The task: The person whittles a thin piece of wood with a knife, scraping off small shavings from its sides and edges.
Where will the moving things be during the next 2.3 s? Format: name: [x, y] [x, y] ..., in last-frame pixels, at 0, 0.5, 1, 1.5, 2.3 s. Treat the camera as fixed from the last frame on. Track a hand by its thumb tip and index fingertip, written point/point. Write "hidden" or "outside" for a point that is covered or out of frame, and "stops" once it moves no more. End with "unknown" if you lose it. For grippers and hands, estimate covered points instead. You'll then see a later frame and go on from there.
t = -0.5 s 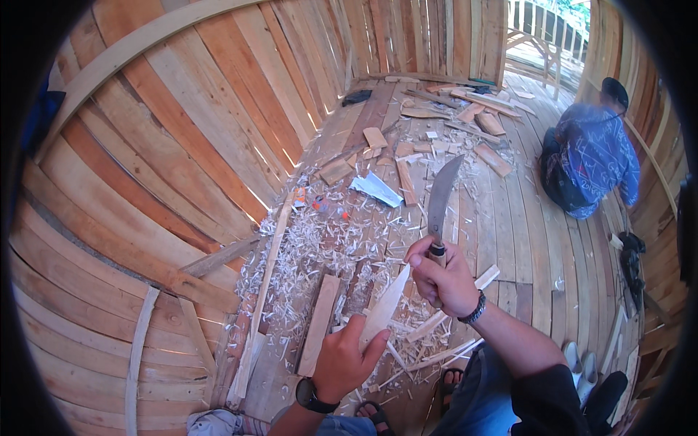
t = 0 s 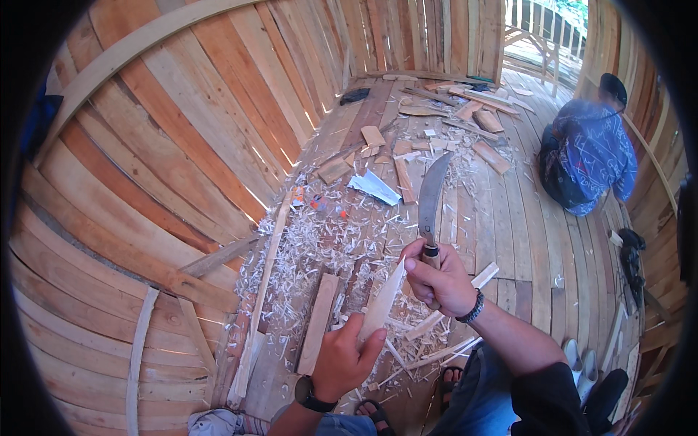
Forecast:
curved knife: [430, 211] [370, 253] [363, 273] [372, 260] [364, 259]
thin pointed piece of wood: [378, 307] [352, 304] [342, 309] [349, 301] [345, 300]
left hand: [382, 331]/[367, 331] [352, 312]/[360, 291] [346, 307]/[342, 283] [351, 308]/[350, 287] [356, 306]/[340, 281]
right hand: [407, 259]/[402, 262] [394, 281]/[405, 269] [391, 289]/[404, 276] [395, 281]/[409, 269] [387, 278]/[397, 268]

